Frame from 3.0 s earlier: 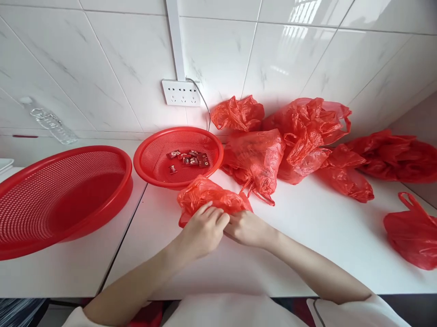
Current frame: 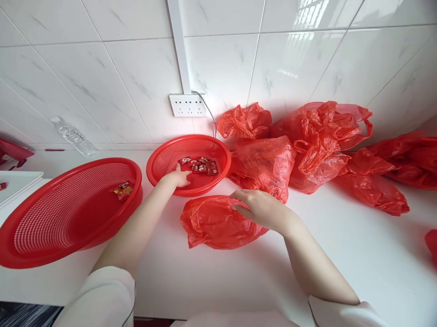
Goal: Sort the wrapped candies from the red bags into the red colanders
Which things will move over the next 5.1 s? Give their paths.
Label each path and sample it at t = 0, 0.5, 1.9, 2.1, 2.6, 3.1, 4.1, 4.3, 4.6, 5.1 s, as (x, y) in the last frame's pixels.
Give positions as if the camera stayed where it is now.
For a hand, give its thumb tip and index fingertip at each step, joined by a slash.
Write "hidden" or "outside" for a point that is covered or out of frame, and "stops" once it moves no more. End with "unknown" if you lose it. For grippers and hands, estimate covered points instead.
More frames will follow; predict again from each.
red plastic bag: (222, 223) (215, 228) stops
small red colander: (189, 165) (189, 165) (191, 168) (190, 167) (193, 164) (195, 164) (199, 164) stops
small red and white candy: hidden hidden hidden hidden (237, 190) (233, 191) (206, 227) stops
red candy with round white label: hidden hidden hidden hidden hidden hidden (196, 185) (199, 184) (203, 182) (211, 178)
left hand: (191, 185)/(191, 174) (186, 183)/(182, 181) (172, 188)/(174, 184) (176, 194)/(180, 188) (178, 193)/(183, 186) (178, 194)/(183, 187) (179, 196)/(183, 189) (181, 196)/(184, 188) (179, 197)/(183, 192) (181, 198)/(183, 192)
right hand: (237, 205)/(233, 203) (243, 198)/(237, 197) (205, 170)/(206, 167) (207, 162)/(204, 160) (239, 186)/(230, 179) (238, 184)/(227, 182) (219, 189)/(212, 188) (195, 198)/(192, 184) (185, 204)/(185, 201) (211, 179)/(209, 177)

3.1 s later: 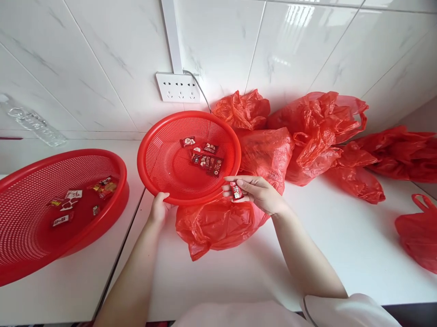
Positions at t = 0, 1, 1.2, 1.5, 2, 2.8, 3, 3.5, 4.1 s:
small red colander: (189, 158) (193, 157) (196, 158) (196, 159) (198, 159) (201, 159) (201, 158) (198, 158) (202, 158)
small red and white candy: (237, 191) (211, 236) stops
red candy with round white label: hidden (191, 182) (195, 181) (200, 178) (209, 175) (218, 230) stops
dark red wrapped candy: hidden hidden hidden hidden (209, 190) (211, 196) (212, 197) (219, 192) (225, 221)
left hand: (170, 191)/(175, 184) (172, 193)/(175, 185) (173, 194)/(177, 185) (172, 195)/(176, 189) (174, 195)/(175, 189) (175, 197)/(176, 188) (174, 196)/(176, 188) (174, 195)/(175, 186) (177, 197)/(179, 187)
right hand: (239, 181)/(226, 178) (217, 186)/(209, 185) (190, 195)/(186, 180) (180, 204)/(179, 199) (209, 175)/(205, 172) (203, 202)/(204, 193) (208, 204)/(204, 202) (221, 188)/(212, 183) (213, 187)/(219, 171)

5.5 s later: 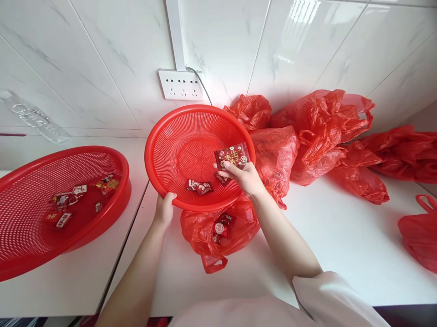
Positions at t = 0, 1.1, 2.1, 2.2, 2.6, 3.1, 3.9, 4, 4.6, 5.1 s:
small red colander: (200, 157) (202, 157) (199, 159) (200, 159) (198, 158) (194, 160) (202, 159) (199, 158) (189, 159) (186, 158)
large dark red candy packet: (232, 157) (242, 225) stops
red and white wrapped candy: (204, 188) (204, 188) (227, 192) (225, 237) stops
red and white wrapped candy: (223, 178) (223, 178) (223, 178) (223, 180) (216, 196) (231, 181) (235, 224) stops
red and white wrapped candy: (193, 185) (193, 185) (193, 185) (193, 185) (193, 185) (193, 185) (207, 199) (213, 195) (237, 205) (212, 222)
left hand: (176, 192)/(178, 182) (178, 194)/(178, 184) (174, 191)/(175, 184) (175, 192)/(176, 183) (172, 192)/(173, 183) (171, 189)/(170, 179) (176, 193)/(177, 186) (174, 193)/(175, 183) (167, 188)/(170, 183) (167, 187)/(167, 179)
right hand: (226, 164)/(221, 160) (215, 183)/(211, 177) (228, 187)/(218, 184) (221, 175)/(216, 173) (212, 210)/(206, 200) (233, 188)/(226, 187) (209, 202)/(204, 201) (216, 197)/(211, 199) (241, 216)/(233, 210) (240, 206)/(233, 206)

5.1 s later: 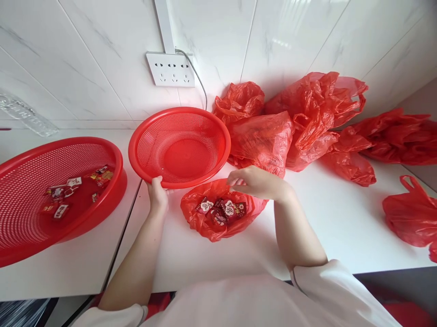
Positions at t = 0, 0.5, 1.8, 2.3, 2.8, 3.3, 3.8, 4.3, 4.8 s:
red plastic bag: (220, 212) (220, 212) (220, 212) (220, 212) (220, 212) (220, 212) (220, 212) (231, 211) (221, 205)
large red colander: (57, 197) (57, 197) (22, 206) (78, 183) (28, 209) outside outside stops
red and white wrapped candy: (206, 206) (211, 198) hidden hidden hidden hidden hidden hidden hidden
left hand: (161, 176)/(161, 169) (160, 173)/(154, 166) (140, 177)/(116, 173) unknown
right hand: (233, 190)/(226, 190) (213, 205)/(210, 197) (216, 168)/(218, 164) (215, 191)/(214, 179) unknown

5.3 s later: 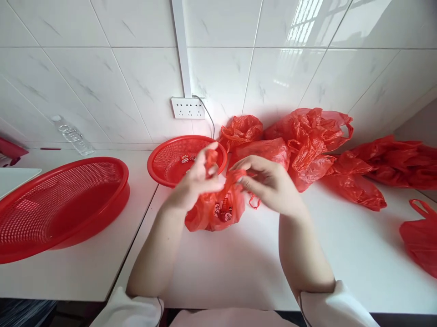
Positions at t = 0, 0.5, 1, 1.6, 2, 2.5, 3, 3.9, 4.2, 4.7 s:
red plastic bag: (217, 204) (216, 199) (225, 194) (229, 203) (235, 207) (228, 213) (392, 241) outside stops
red plastic bag: (360, 193) (360, 193) (360, 193) (360, 193) (360, 193) (360, 193) (360, 193) (356, 185) (319, 225) (260, 227)
crumpled red plastic bag: (352, 164) (352, 164) (352, 164) (352, 164) (352, 164) (352, 164) (352, 164) (352, 164) (352, 164) (336, 189)
left hand: (220, 180)/(224, 161) (221, 169)/(227, 181) (223, 197)/(230, 195) (220, 181)/(227, 178) (203, 195)/(207, 198) (195, 193)/(204, 200) (204, 198)/(205, 201) (203, 200)/(205, 201) (205, 200)/(206, 201) (218, 212)/(222, 195)
right hand: (241, 174)/(239, 177) (239, 171)/(233, 170) (234, 174)/(227, 174) (241, 171)/(236, 175) (277, 180)/(272, 183) (238, 221)/(226, 211) (436, 236)/outside (337, 191)/(342, 191) (295, 201)/(293, 208) (323, 198)/(345, 185)

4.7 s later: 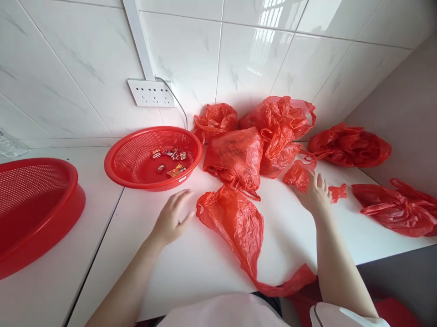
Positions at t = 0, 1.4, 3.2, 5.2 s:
red plastic bag: (236, 223) (189, 195) (201, 223) (187, 220)
crumpled red plastic bag: (300, 176) (215, 129) (215, 129) hidden
left hand: (192, 213)/(196, 194) (156, 196)/(181, 200) (184, 242)/(193, 222) (154, 199)/(159, 194)
right hand: (290, 185)/(307, 172) (223, 187)/(218, 184) (207, 216)/(198, 204) unknown

